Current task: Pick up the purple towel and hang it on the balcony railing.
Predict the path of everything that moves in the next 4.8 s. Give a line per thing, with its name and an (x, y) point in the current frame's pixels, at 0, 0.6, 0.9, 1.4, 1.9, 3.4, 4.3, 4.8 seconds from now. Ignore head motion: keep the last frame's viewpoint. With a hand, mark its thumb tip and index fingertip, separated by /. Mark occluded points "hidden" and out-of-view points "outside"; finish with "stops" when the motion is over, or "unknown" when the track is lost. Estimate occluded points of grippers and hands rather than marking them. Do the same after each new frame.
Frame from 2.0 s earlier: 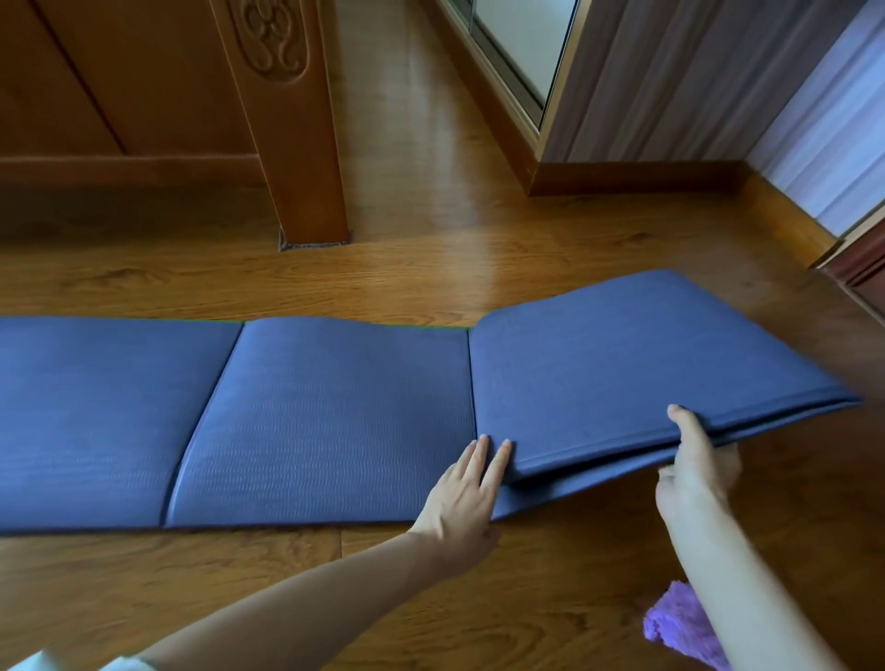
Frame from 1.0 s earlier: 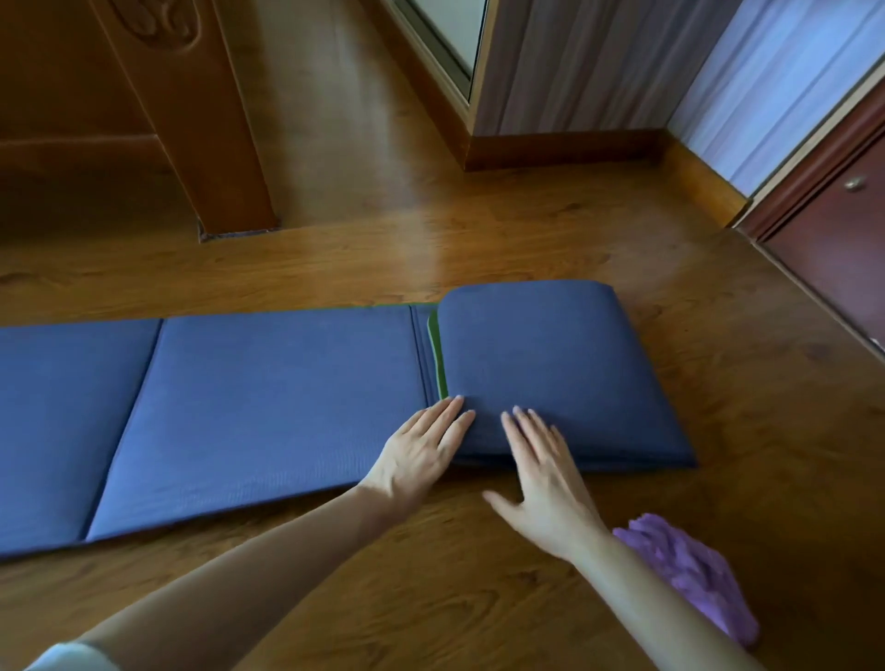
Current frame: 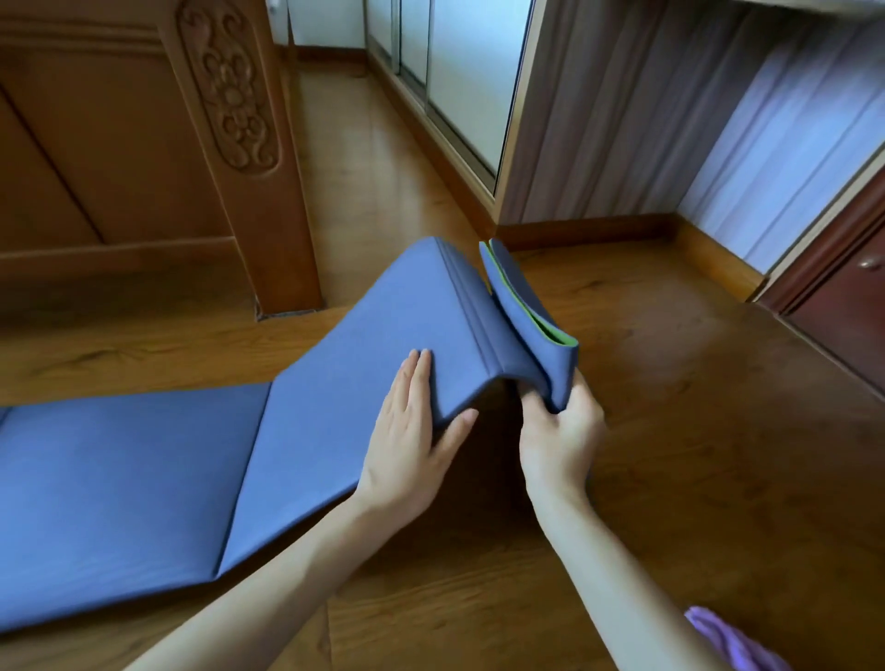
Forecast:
blue foldable yoga mat: (332, 415) (314, 403) (329, 445) (352, 456) (377, 473) (265, 485) (233, 499) (222, 503)
left hand: (478, 403)/(424, 337) (486, 394)/(423, 311) (509, 460)/(491, 401) (469, 491)/(489, 438) (517, 561)/(527, 498) (267, 554)/(288, 519) (30, 612)/(3, 649) outside
right hand: (528, 385)/(533, 356) (487, 366)/(491, 351) (556, 454)/(564, 449) (560, 487)/(560, 490) (613, 555)/(619, 540) (471, 468)/(473, 431) (276, 530)/(279, 483) (296, 527)/(299, 485)

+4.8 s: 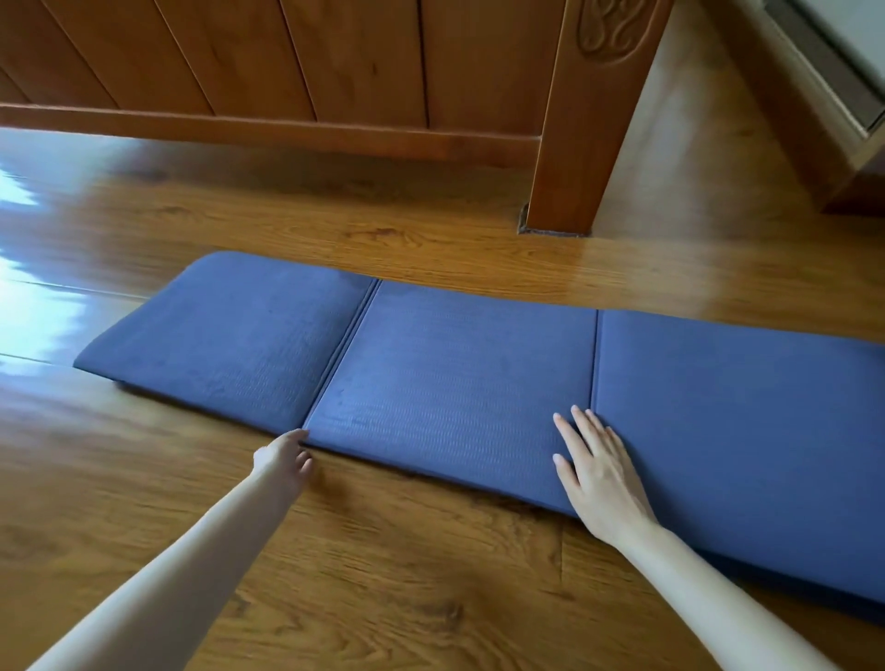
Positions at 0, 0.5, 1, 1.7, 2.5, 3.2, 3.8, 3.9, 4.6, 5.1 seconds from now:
blue foldable yoga mat: (484, 394) (480, 395) (461, 389) (569, 397) (608, 415) (621, 411) (669, 390) (689, 379) (847, 426) (810, 410)
left hand: (310, 433)/(297, 440) (241, 380)/(220, 389) (218, 364)/(194, 338) (349, 444)/(390, 395) (470, 522)/(481, 421) (496, 436)/(502, 370) (595, 360)/(592, 307) (625, 351)/(623, 294) (876, 383)/(873, 320) (806, 405)/(807, 325)
right hand: (558, 447)/(559, 407) (559, 452)/(562, 423) (560, 451)/(568, 444) (673, 389)/(675, 354) (627, 459)/(628, 417) (664, 465)/(690, 432) (725, 461)/(717, 436) (738, 459)/(726, 433) outside (843, 482)/(851, 437)

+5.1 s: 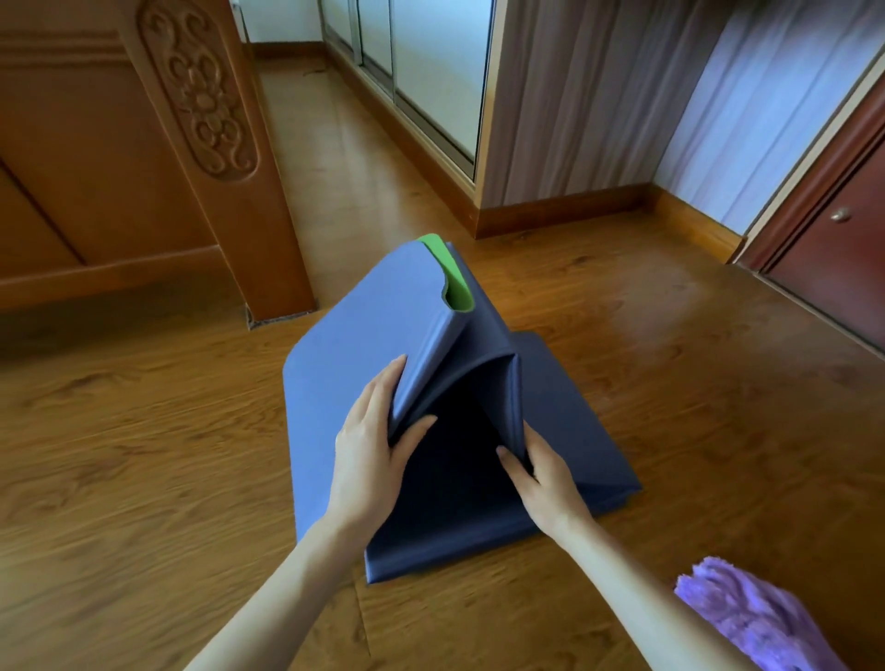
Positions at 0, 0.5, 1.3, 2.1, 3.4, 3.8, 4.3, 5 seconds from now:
blue foldable yoga mat: (449, 408) (388, 402) (382, 409) (347, 436) (318, 426) (261, 451) (266, 384) (360, 407)
left hand: (429, 412)/(406, 356) (201, 376)/(211, 356) (151, 429)/(142, 407) (232, 551)/(168, 497) (98, 519)/(62, 517) outside (351, 368)/(321, 316) (429, 404)/(450, 402)
right hand: (496, 444)/(494, 408) (479, 444)/(491, 399) (489, 432)/(499, 390) (469, 439)/(475, 432) (458, 518)/(449, 451) (410, 552)/(418, 476) (426, 488)/(425, 454) (335, 415)/(329, 366)

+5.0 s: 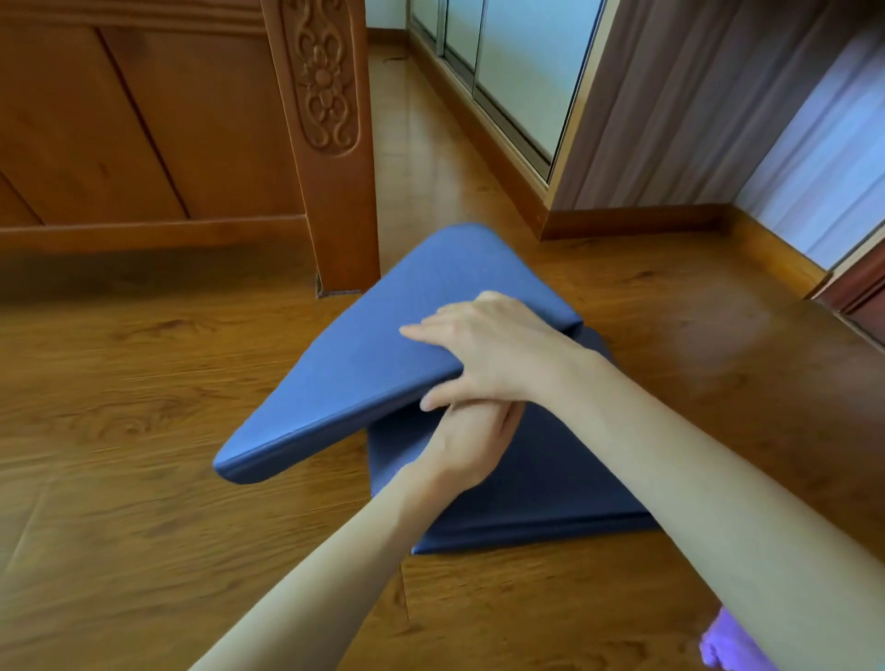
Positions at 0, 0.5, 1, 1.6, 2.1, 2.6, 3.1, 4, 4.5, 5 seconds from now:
blue foldable yoga mat: (442, 380) (534, 357) (579, 377) (587, 373) (601, 376) (553, 407) (530, 420) (539, 406) (527, 425) (524, 429)
left hand: (509, 388)/(528, 390) (469, 457)/(507, 397) (524, 479)/(515, 430) (533, 505)/(542, 456) (449, 427)/(418, 396) (477, 456)/(464, 414) (361, 407)/(382, 410) (452, 405)/(440, 356) (425, 470)/(389, 429) (435, 469)/(402, 424)
right hand: (423, 384)/(417, 338) (619, 239)/(615, 264) (686, 353)/(688, 350) (688, 372)/(696, 376) (734, 396)/(749, 419) (685, 414)/(677, 401) (608, 525)/(588, 481) (600, 458)/(591, 437) (580, 458)/(573, 445) (582, 395)/(628, 375)

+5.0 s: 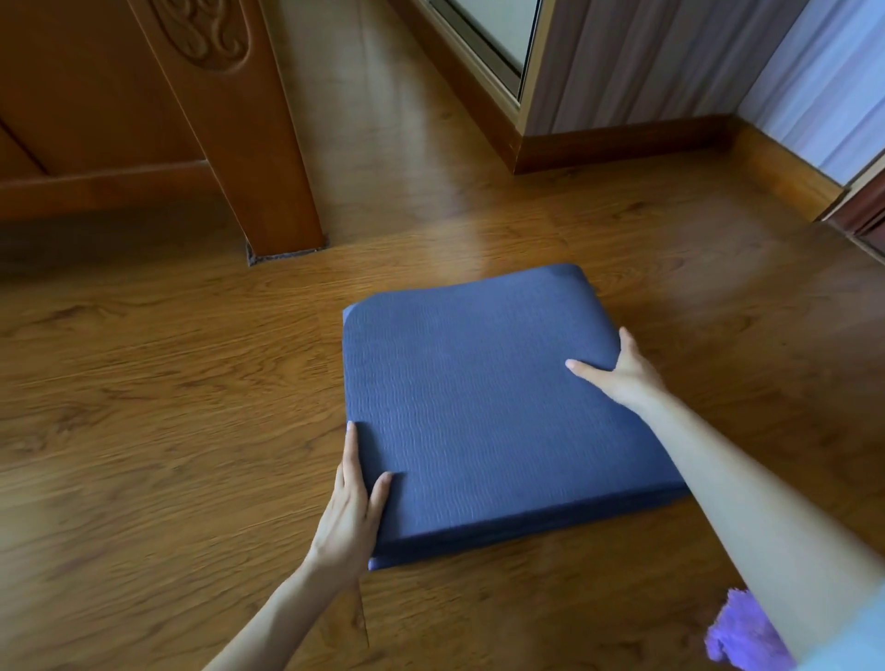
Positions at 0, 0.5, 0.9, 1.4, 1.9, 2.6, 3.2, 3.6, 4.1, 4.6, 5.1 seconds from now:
blue foldable yoga mat: (498, 408) (508, 410) (505, 402) (446, 459) (429, 502) (456, 443) (481, 432) hidden hidden hidden hidden
left hand: (390, 469)/(346, 418) (395, 401)/(395, 414) (359, 420)/(353, 315) (291, 519)/(297, 390) (50, 528)/(134, 171) (467, 358)/(422, 277) (462, 445)/(422, 322) unknown
right hand: (566, 359)/(619, 330) (593, 370)/(625, 337) (639, 406)/(695, 352) (543, 397)/(524, 184) (494, 414)/(478, 301) (483, 376)/(488, 279) (517, 406)/(480, 301) unknown

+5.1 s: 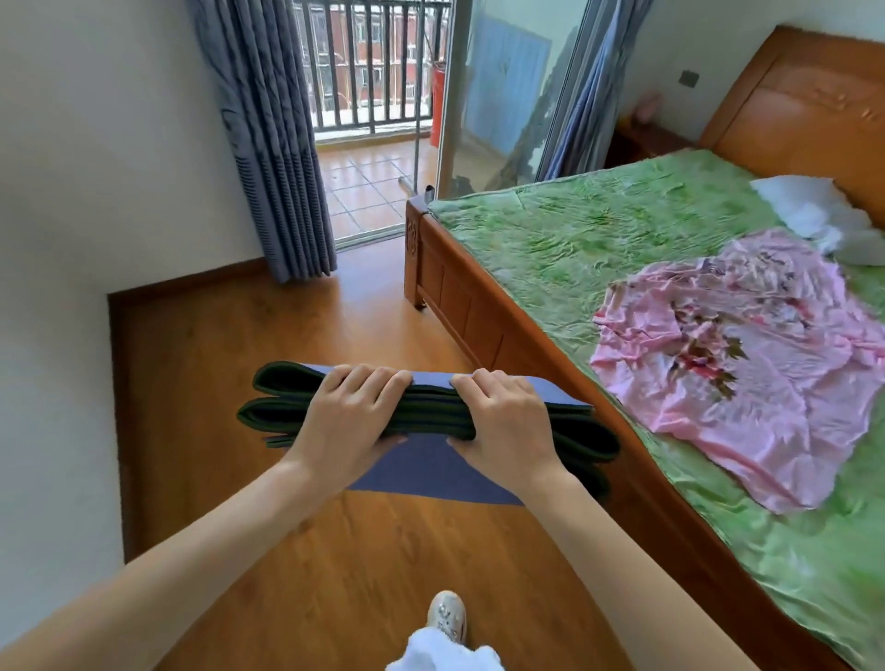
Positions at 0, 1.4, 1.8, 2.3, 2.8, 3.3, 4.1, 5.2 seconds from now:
blue foldable yoga mat: (429, 440) (369, 171) (377, 122) (379, 100) (387, 78) (421, 78) (473, 65) (570, 79)
left hand: (403, 437)/(400, 378) (352, 176)/(350, 143) (364, 125)/(362, 92) (370, 103)/(370, 77) (382, 80)/(388, 56) (417, 80)/(427, 61) (472, 67)/(485, 49) (566, 82)/(578, 69)
right hand: (454, 441)/(458, 391) (380, 175)/(381, 148) (387, 127)/(386, 102) (386, 104)/(389, 85) (391, 82)/(401, 69) (424, 78)/(436, 70) (475, 66)/(490, 59) (575, 76)/(588, 71)

